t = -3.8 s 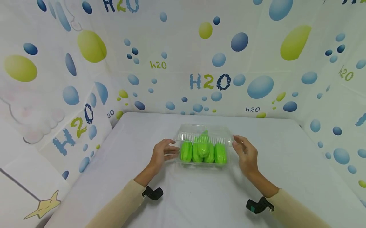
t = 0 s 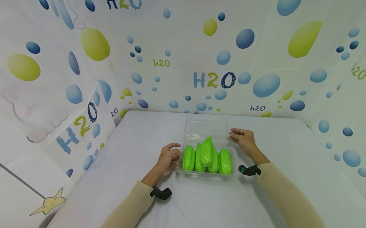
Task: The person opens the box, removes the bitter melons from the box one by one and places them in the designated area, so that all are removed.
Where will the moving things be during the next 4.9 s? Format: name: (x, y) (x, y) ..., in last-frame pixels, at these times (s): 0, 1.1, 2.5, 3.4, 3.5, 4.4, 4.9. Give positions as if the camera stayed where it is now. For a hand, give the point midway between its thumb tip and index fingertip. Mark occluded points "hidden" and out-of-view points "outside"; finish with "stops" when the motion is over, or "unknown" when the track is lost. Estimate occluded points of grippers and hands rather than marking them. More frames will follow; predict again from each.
right hand: (227, 132) (228, 128) (213, 136) (205, 140) (205, 141) (200, 145) (200, 144)

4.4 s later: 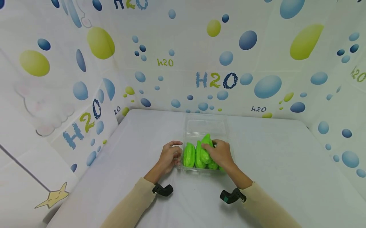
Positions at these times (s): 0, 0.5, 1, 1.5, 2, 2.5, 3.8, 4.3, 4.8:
green bitter melon: (206, 149) (207, 149) (206, 148) (208, 144) (210, 142) (212, 141) (233, 133) (240, 135) (241, 138)
right hand: (202, 143) (202, 142) (201, 141) (202, 137) (205, 136) (209, 135) (229, 128) (237, 129) (238, 132)

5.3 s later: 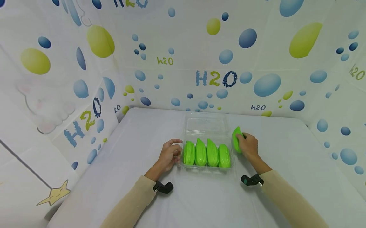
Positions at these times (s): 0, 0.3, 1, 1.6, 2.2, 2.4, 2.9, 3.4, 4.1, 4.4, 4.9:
right hand: (235, 134) (235, 135) (240, 134) (243, 132) (240, 130) (237, 130) (233, 130) (226, 132) (213, 138) (210, 138) (207, 140)

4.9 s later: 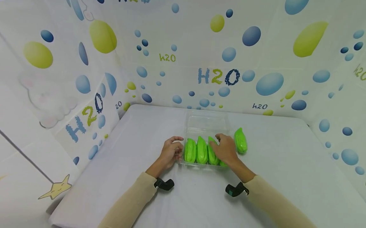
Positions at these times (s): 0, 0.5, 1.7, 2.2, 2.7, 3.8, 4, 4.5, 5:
green bitter melon: (213, 151) (213, 151) (213, 150) (213, 147) (214, 143) (216, 141) (217, 140) (222, 138) (230, 136)
right hand: (208, 138) (207, 140) (206, 139) (206, 136) (209, 132) (211, 130) (213, 129) (217, 127) (225, 125)

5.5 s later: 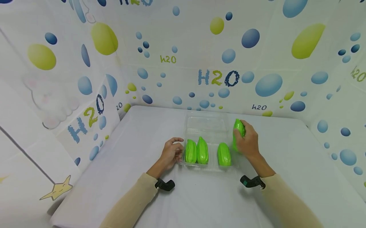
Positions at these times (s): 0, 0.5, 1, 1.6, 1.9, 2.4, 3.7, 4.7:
green bitter melon: (239, 134) (246, 133) (252, 135) (253, 140) (253, 140) stops
right hand: (234, 124) (240, 124) (248, 126) (248, 130) (249, 130) (247, 130) (246, 132) (250, 131)

